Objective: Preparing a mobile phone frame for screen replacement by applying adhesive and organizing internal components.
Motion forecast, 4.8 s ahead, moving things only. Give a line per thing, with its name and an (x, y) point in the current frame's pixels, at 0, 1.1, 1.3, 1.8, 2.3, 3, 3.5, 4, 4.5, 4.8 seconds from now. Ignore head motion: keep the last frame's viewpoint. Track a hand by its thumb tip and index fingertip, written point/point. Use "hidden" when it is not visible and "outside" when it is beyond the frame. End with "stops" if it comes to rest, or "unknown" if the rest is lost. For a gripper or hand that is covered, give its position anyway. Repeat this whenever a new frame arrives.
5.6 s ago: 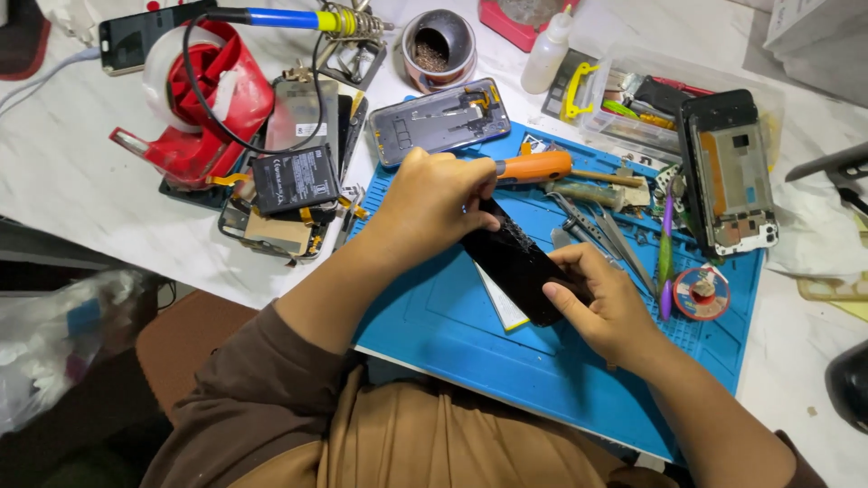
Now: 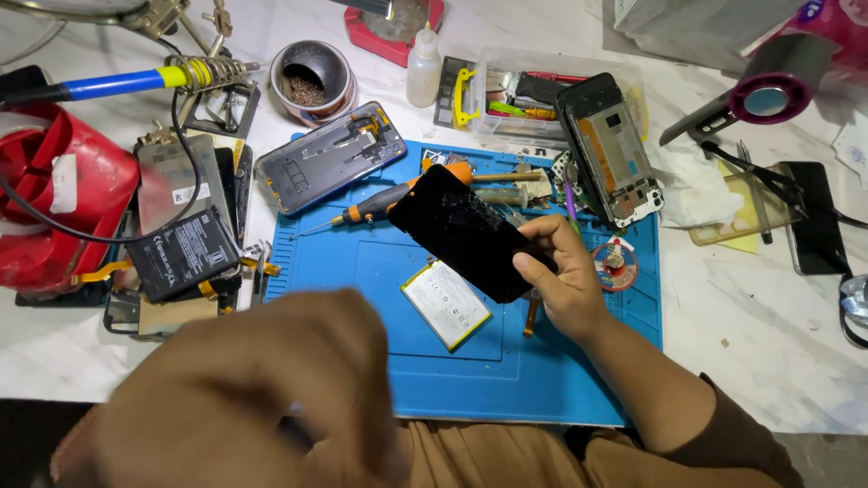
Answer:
cracked black phone screen: (469, 235) (480, 268) (486, 270) (478, 278) (479, 262) (484, 281) (488, 273) (482, 274) (476, 257) (477, 237)
right hand: (522, 257)/(519, 236) (534, 281)/(535, 255) (539, 280)/(540, 254) (519, 282)/(516, 260) (517, 276)/(509, 255) (505, 291)/(496, 271) (519, 278)/(508, 259) (511, 282)/(509, 263) (513, 269)/(515, 264) (522, 256)/(525, 256)

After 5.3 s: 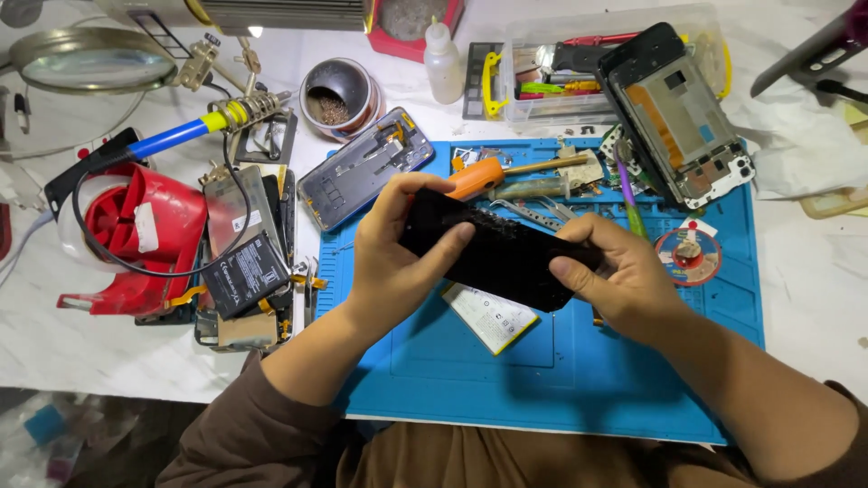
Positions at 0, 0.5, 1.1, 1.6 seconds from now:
cracked black phone screen: (499, 251) (498, 263) (510, 261) (523, 236)
left hand: (468, 222)/(448, 184) (474, 234)/(470, 234) (479, 228)/(464, 234) (420, 213)/(377, 152)
right hand: (555, 260)/(549, 261) (547, 261)/(545, 266) (542, 268)/(539, 266) (565, 277)/(564, 283)

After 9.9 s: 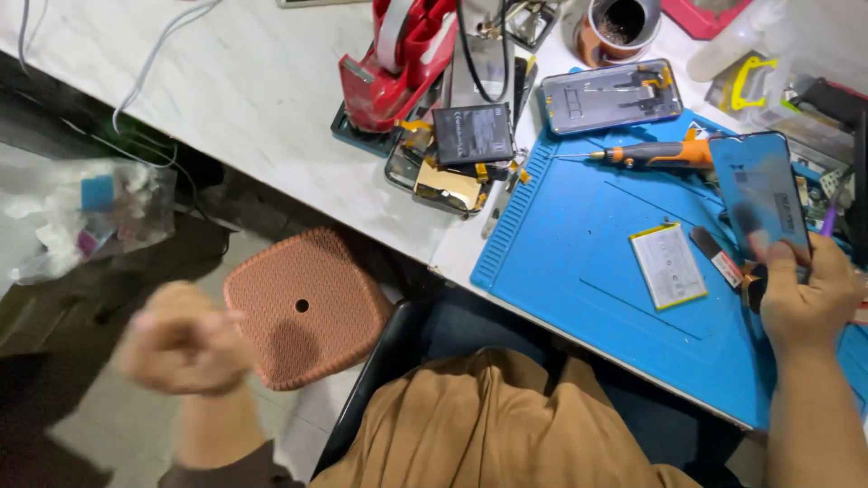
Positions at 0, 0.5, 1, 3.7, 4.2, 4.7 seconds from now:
cracked black phone screen: (761, 199) outside (820, 191) (711, 227) (704, 207) (704, 207)
yellow and silver glue tube: hidden hidden hidden (392, 220) (821, 284) outside
small white glue cap: hidden hidden hidden (415, 218) (622, 229) (769, 237)
left hand: (199, 314)/(142, 323) (798, 237)/(799, 107) (780, 278)/(810, 235) (397, 291)/(383, 264) outside (788, 254)/(765, 239)
right hand: (776, 244)/(782, 240) outside (850, 233)/(799, 252) (702, 280)/(718, 227) (756, 264)/(761, 248) (827, 243)/(837, 219)

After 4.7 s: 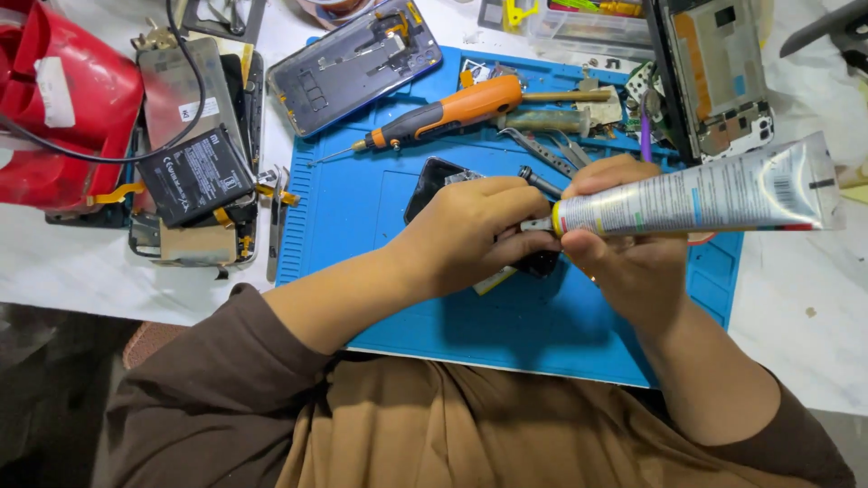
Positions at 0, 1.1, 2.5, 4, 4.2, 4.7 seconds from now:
cracked black phone screen: (468, 210) (468, 210) (468, 210) (468, 210) (468, 210) (499, 222)
yellow and silver glue tube: (692, 198) (687, 225) (703, 411) (709, 309) outside (738, 214)
small white glue cap: (534, 225) hidden hidden hidden (526, 304) hidden
left hand: (556, 242)/(531, 228) (557, 252)/(562, 233) (544, 372)/(502, 360) (542, 323)/(515, 335) (524, 313)/(506, 314) (497, 180)/(477, 180)
right hand: (571, 233)/(589, 190) (574, 233)/(603, 213) (545, 393)/(562, 358) (632, 297)/(660, 271) (845, 220)/outside (610, 184)/(629, 158)

